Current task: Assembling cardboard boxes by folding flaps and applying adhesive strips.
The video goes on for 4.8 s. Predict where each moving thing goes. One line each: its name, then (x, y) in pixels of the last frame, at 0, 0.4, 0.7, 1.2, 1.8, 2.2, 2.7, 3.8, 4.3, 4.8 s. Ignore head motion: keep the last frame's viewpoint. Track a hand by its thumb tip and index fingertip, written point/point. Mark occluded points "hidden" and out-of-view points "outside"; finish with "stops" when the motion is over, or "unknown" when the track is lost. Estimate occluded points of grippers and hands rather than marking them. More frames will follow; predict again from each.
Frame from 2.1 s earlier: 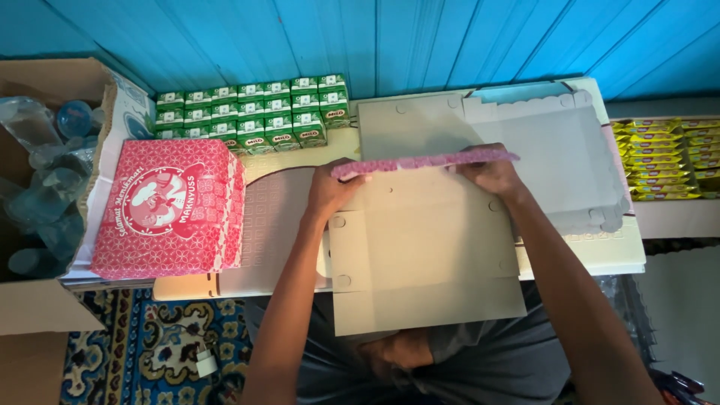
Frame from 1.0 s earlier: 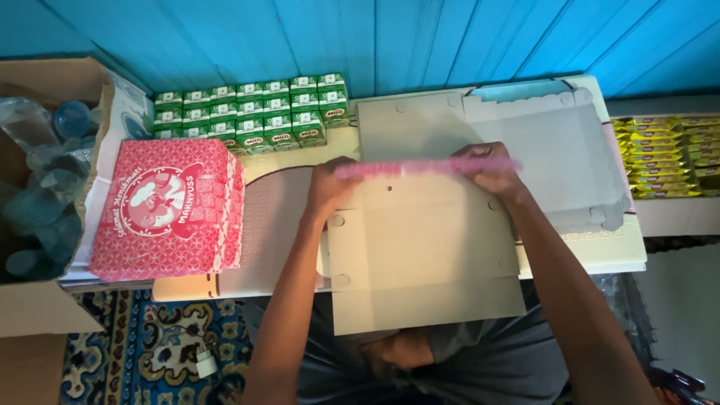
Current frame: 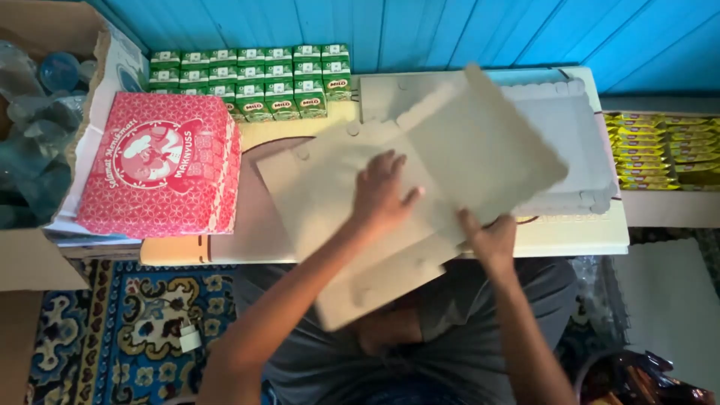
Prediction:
pink patterned cardboard box blank: (411, 197) (399, 193) (385, 198) (388, 197) (391, 196) (376, 196) (378, 199) (392, 196) stops
left hand: (416, 186)/(402, 155) (419, 195)/(404, 163) (418, 198)/(408, 164) (422, 197)/(410, 164) (404, 164)/(398, 132) (402, 169)/(399, 142) (408, 166)/(404, 131) (408, 166)/(402, 130) (409, 166)/(401, 131) (416, 185)/(410, 150)
right hand: (464, 211)/(479, 205) (458, 232)/(475, 222) (448, 238)/(451, 221) (445, 241)/(450, 221) (447, 247)/(452, 227) (438, 245)/(439, 215) (442, 250)/(442, 227) (450, 247)/(450, 237) stops

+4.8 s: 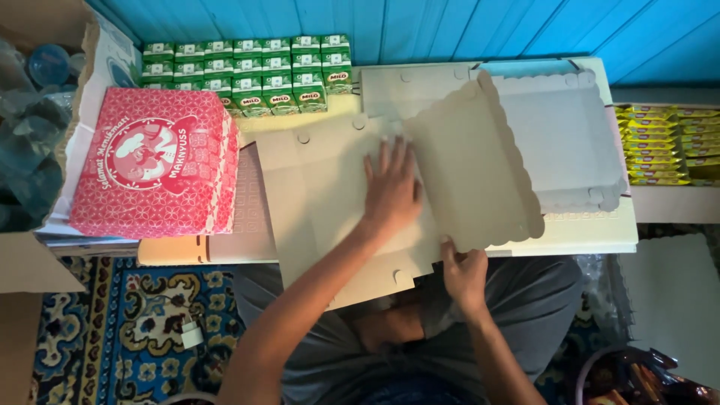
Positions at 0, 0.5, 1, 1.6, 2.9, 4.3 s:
pink patterned cardboard box blank: (396, 194) (372, 194) (376, 197) (367, 197) (393, 197) (400, 189)
left hand: (417, 184)/(411, 147) (422, 211)/(415, 172) (422, 208)/(416, 170) (428, 215)/(416, 174) (423, 207)/(417, 169) (378, 144)/(361, 108)
right hand: (451, 246)/(453, 235) (434, 245)/(440, 220) (441, 241)/(442, 240) (426, 244)/(433, 215) (503, 247)/(572, 242) (500, 128)/(528, 88)

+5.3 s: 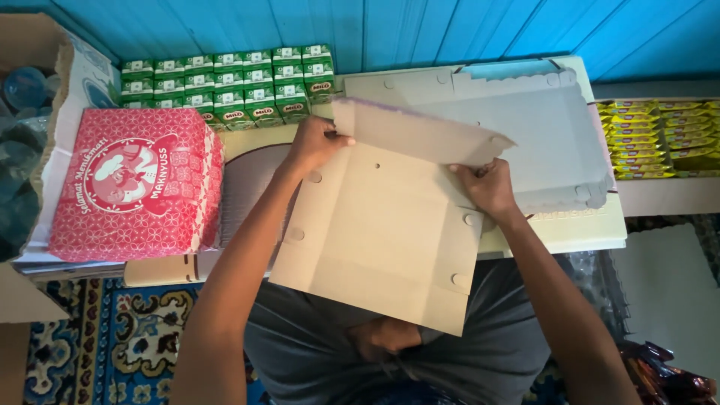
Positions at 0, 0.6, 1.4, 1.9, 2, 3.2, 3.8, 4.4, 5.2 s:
pink patterned cardboard box blank: (388, 205) (388, 219) (387, 217) (395, 193) (403, 187) (391, 214) (393, 205) (392, 211) (395, 199)
left hand: (353, 141)/(343, 145) (357, 153)/(355, 145) (352, 150)/(352, 147) (351, 142)/(342, 111) (346, 141)/(334, 101) (312, 309)/(293, 287) (288, 273)/(299, 252) (312, 281)/(315, 256) (352, 264)/(371, 241)
right hand: (450, 165)/(461, 178) (446, 192)/(446, 166) (445, 189)/(448, 167) (461, 168)/(473, 160) (468, 171)/(482, 161) (404, 210)/(399, 173) (388, 181)/(385, 147) (388, 181)/(379, 149) (387, 179)/(377, 149)

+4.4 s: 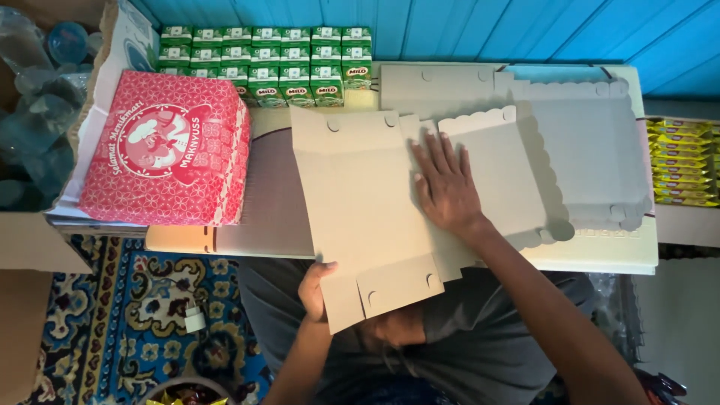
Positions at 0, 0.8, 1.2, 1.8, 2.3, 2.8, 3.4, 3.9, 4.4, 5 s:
pink patterned cardboard box blank: (416, 208) (423, 197) (416, 201) (428, 196) (415, 200) (419, 195) (423, 194) (430, 196) (429, 194) (454, 192)
left hand: (327, 266)/(332, 243) (373, 257)/(394, 236) (344, 257)/(370, 235) (375, 246)/(394, 191) (344, 250)/(377, 225) (334, 267)/(348, 240) (392, 264)/(381, 229) (404, 239)/(392, 211) (392, 241)/(354, 150) (437, 235)/(444, 144)
right hand: (418, 177)/(412, 144) (417, 176)/(410, 144) (417, 177)/(409, 144) (415, 176)/(408, 143) (418, 177)/(416, 143) (429, 193)/(428, 160) (426, 195)/(427, 162) (427, 196)/(427, 163) (434, 200)/(434, 165) (430, 221)/(428, 186)

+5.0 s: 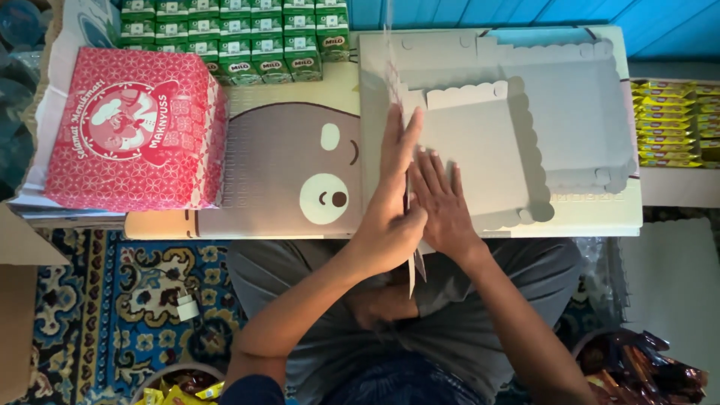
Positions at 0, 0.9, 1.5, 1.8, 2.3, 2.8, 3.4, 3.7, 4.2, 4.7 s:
pink patterned cardboard box blank: (433, 163) (442, 161) (434, 161) (405, 167) (396, 171) (402, 168) (408, 171) (420, 167) (399, 170) (392, 167)
left hand: (414, 209)/(414, 110) (422, 212)/(425, 112) (410, 208)/(401, 111) (327, 199)/(314, 96) (320, 126)/(320, 122) (360, 120)/(358, 133) (374, 122)/(374, 127) (408, 127)/(406, 123) (351, 139)/(343, 118) (386, 272)/(340, 232)
right hand: (413, 196)/(409, 160) (419, 197)/(415, 158) (413, 197)/(411, 158) (392, 206)/(396, 163) (403, 142)/(400, 104) (401, 143)/(396, 104) (400, 141)/(396, 103) (402, 147)/(401, 111) (398, 146)/(394, 106) (401, 147)/(403, 114)

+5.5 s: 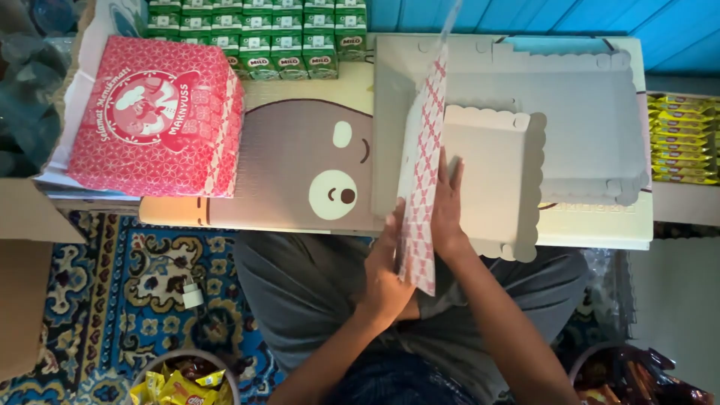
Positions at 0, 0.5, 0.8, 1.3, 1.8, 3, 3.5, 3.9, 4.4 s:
pink patterned cardboard box blank: (441, 171) (440, 170) (425, 169) (440, 170) (443, 173) (454, 157) (461, 158) (455, 159) (404, 157)
left hand: (416, 240)/(396, 210) (419, 243)/(397, 208) (403, 254)/(391, 232) (415, 248)/(400, 214) (422, 256)/(407, 214) (437, 219)/(452, 128) (447, 224)/(467, 138) (436, 204)/(450, 123) (345, 114)/(339, 120)
right hand: (404, 196)/(414, 157) (407, 195)/(415, 155) (408, 187)/(419, 149) (404, 234)/(405, 195) (411, 237)/(413, 195) (418, 165)/(420, 131) (420, 162)/(422, 131) (438, 150)/(438, 122) (409, 151)/(410, 109)

